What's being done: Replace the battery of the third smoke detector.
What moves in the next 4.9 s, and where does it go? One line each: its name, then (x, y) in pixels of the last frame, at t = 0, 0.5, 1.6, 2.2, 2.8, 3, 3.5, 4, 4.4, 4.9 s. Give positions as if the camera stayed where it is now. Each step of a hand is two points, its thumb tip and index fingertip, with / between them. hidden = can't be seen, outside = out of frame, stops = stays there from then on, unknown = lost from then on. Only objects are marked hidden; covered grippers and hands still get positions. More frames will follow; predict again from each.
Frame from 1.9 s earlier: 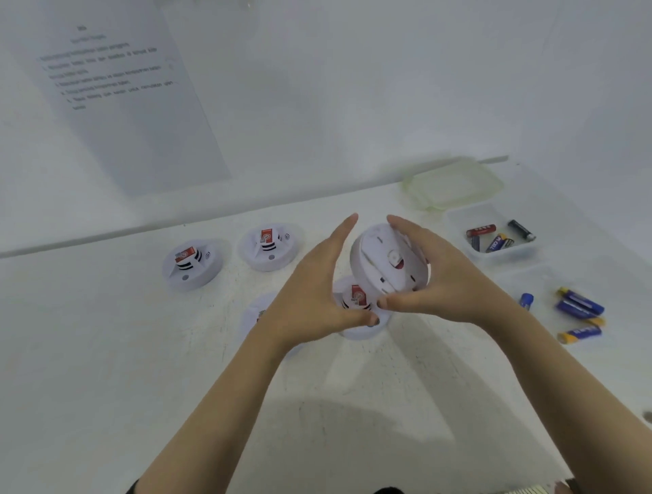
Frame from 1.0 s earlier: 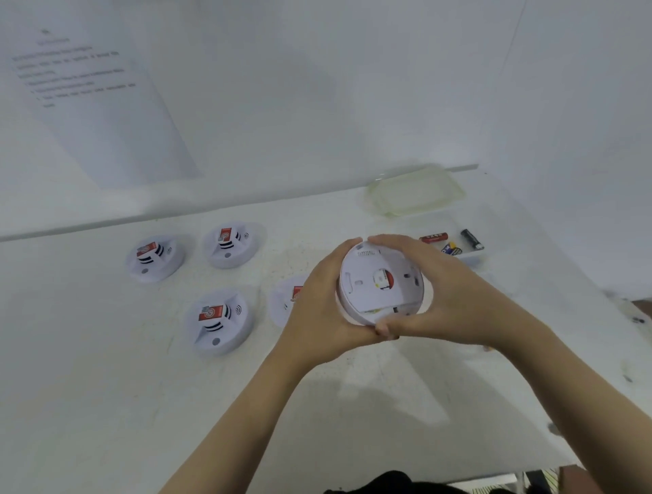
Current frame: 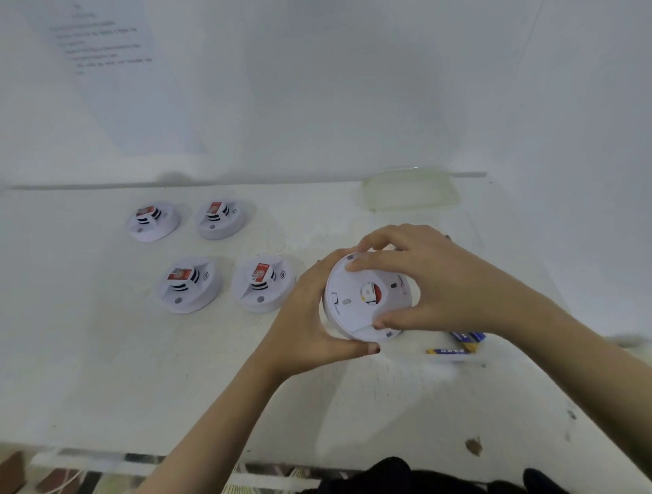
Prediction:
white round smoke detector: (367, 296) (269, 307) (290, 296) (382, 285) (417, 293) (410, 285) (413, 280) (387, 266) (404, 277) (407, 284)
white plastic mounting plate: (369, 294) (326, 300) (309, 363) stops
red AA battery: hidden hidden (298, 288) (403, 283) (445, 292) (441, 277) (448, 275) (455, 320) (459, 325) (459, 325)
red AA battery: hidden hidden (302, 290) (392, 283) (424, 293) (418, 283) (421, 278) (394, 262) (415, 276) (417, 283)
left hand: (375, 340)/(359, 255) (298, 343)/(260, 271) (308, 343)/(273, 251) (398, 327)/(375, 239) (429, 336)/(411, 252) (426, 326)/(408, 243) (426, 318)/(405, 238) (406, 309)/(370, 228) (423, 317)/(397, 236) (423, 323)/(399, 240)
right hand: (370, 321)/(343, 268) (318, 328)/(309, 279) (308, 330)/(316, 255) (412, 297)/(400, 257) (432, 291)/(431, 276) (429, 296)/(443, 293) (438, 275)/(429, 249) (445, 310)/(447, 309) (429, 290)/(421, 242) (425, 289)/(426, 254)

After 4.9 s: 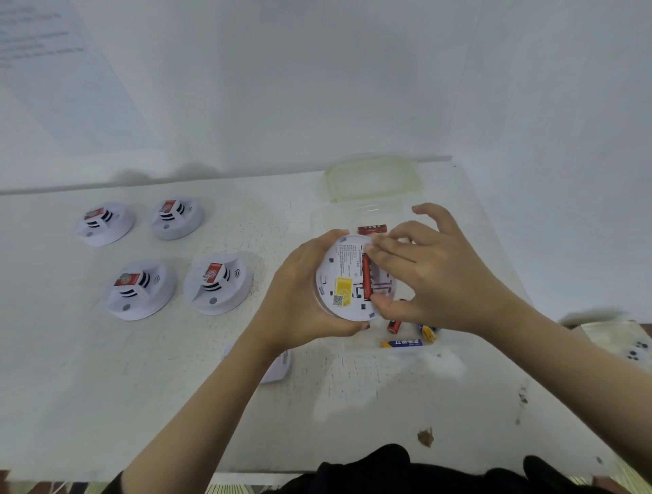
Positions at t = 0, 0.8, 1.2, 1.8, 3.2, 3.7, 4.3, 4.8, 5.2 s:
white round smoke detector: (354, 278) (341, 260) (328, 256) (321, 215) (341, 217) (339, 220) (326, 201) (322, 213) (326, 216)
red AA battery: (367, 276) (360, 262) (391, 287) (395, 320) stops
red AA battery: (373, 229) (373, 229) (373, 229) (373, 229) (363, 212) (361, 211) (345, 195) (341, 207) (344, 211)
blue and yellow AA battery: (381, 242) (381, 242) (381, 242) (381, 242) (381, 242) (381, 242) (381, 242) (374, 245) (373, 204)
left hand: (370, 317)/(346, 232) (362, 297)/(329, 221) (350, 296)/(309, 220) (346, 245)/(307, 181) (363, 246)/(326, 181) (364, 244)/(323, 188) (349, 226)/(310, 169) (346, 240)/(308, 181) (348, 243)/(306, 188)
right hand: (372, 282)/(375, 245) (358, 277)/(363, 251) (402, 283)/(391, 282) (382, 212)/(365, 210) (361, 198)/(355, 188) (360, 203)/(349, 192) (384, 202)/(364, 193) (379, 236)/(377, 238) (371, 204)/(369, 200)

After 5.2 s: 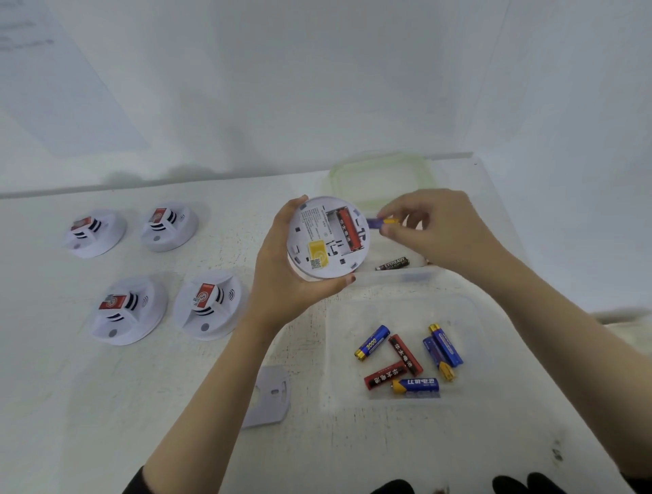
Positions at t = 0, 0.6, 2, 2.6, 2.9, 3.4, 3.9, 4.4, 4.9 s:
white round smoke detector: (328, 237) (337, 247) (288, 308) (129, 402) (118, 418) (129, 419) (133, 415) (130, 412) (136, 414)
white plastic mounting plate: (265, 396) (265, 396) (265, 396) (260, 393) (261, 395) (171, 396) stops
red AA battery: (349, 229) (360, 231) (310, 305) (142, 402) (128, 423) hidden hidden hidden hidden
blue and yellow AA battery: (383, 222) (352, 246) (293, 308) (122, 408) (107, 428) hidden hidden hidden hidden
left hand: (354, 271)/(306, 203) (367, 278)/(330, 207) (314, 364)/(262, 254) (140, 466)/(124, 345) (121, 486)/(118, 362) (127, 487)/(135, 367) (132, 478)/(137, 364) (134, 475)/(133, 359) (134, 473)/(152, 358)
right hand: (381, 223)/(378, 218) (358, 268)/(355, 241) (304, 327)/(311, 254) (208, 436)/(221, 361) (202, 444)/(225, 380) (91, 465)/(126, 385) (86, 464)/(127, 380) (107, 459)/(136, 377) (123, 451)/(139, 376)

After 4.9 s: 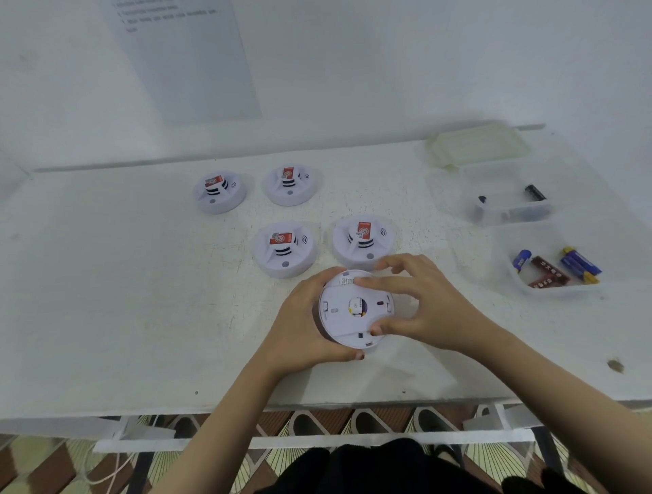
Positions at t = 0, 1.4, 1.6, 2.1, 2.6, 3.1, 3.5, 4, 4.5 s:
white round smoke detector: (357, 309) (348, 291) (358, 279) (361, 273) (365, 275) (367, 285) stops
white plastic mounting plate: (357, 307) (360, 288) hidden hidden hidden hidden hidden hidden hidden
left hand: (366, 353)/(346, 271) (371, 327)/(335, 234) (377, 319)/(342, 221) (379, 311)/(346, 245) (367, 314)/(338, 249) (371, 321)/(344, 256) stops
right hand: (370, 327)/(354, 279) (346, 316)/(352, 260) (344, 308)/(351, 234) (375, 292)/(368, 240) (368, 306)/(375, 240) (372, 316)/(370, 254) stops

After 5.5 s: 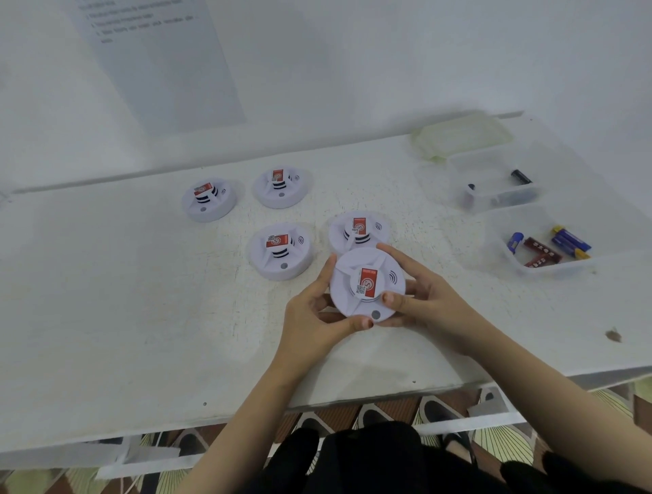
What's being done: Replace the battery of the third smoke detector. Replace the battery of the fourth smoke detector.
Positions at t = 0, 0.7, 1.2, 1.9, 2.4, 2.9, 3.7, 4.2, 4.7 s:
white round smoke detector: (368, 284) (366, 284) (366, 283) (364, 271) (352, 173) stops
white round smoke detector: (280, 185) (280, 185) (280, 185) (280, 185) (280, 185) (280, 185) (280, 185) (285, 187) (315, 191)
left hand: (367, 323)/(344, 257) (366, 322)/(341, 256) (365, 321)/(343, 256) (366, 315)/(338, 242) (348, 205)/(330, 153) (351, 199)/(335, 167) (240, 253)/(229, 238) (236, 250)/(226, 237) (290, 194)/(291, 173)
right hand: (381, 299)/(374, 247) (380, 298)/(374, 247) (381, 297)/(375, 245) (372, 315)/(369, 236) (361, 204)/(359, 154) (356, 199)/(356, 168) (287, 190)/(288, 155) (277, 194)/(290, 162) (311, 157)/(320, 193)

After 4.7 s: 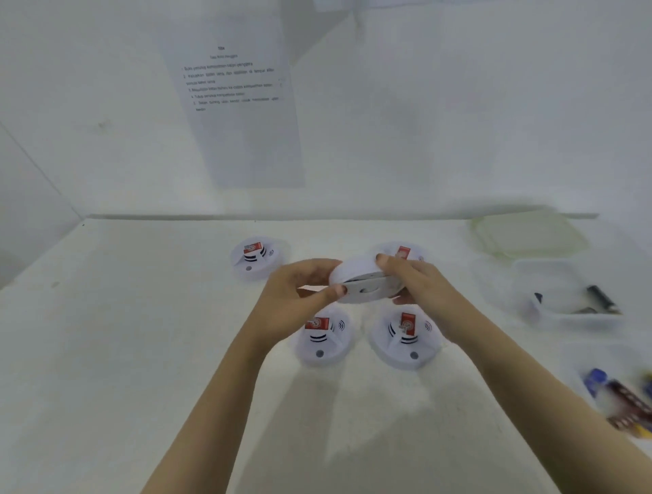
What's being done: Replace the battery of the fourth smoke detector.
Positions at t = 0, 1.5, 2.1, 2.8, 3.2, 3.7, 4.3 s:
white round smoke detector: (367, 279) (400, 325) (401, 334) (407, 334) (379, 319) (382, 318) (483, 345)
white plastic mounting plate: (369, 290) (403, 324) (403, 332) (411, 332) (445, 338) (456, 424) (457, 424)
left hand: (342, 286)/(347, 263) (428, 371)/(369, 284) (433, 384)/(390, 298) (431, 382)/(399, 299) (408, 366)/(372, 290) (409, 362)/(370, 288) (517, 419)/(467, 288)
right hand: (372, 255)/(373, 286) (405, 366)/(386, 284) (408, 363)/(381, 299) (416, 362)/(394, 301) (443, 371)/(441, 307) (449, 438)/(437, 377) (538, 353)/(519, 317)

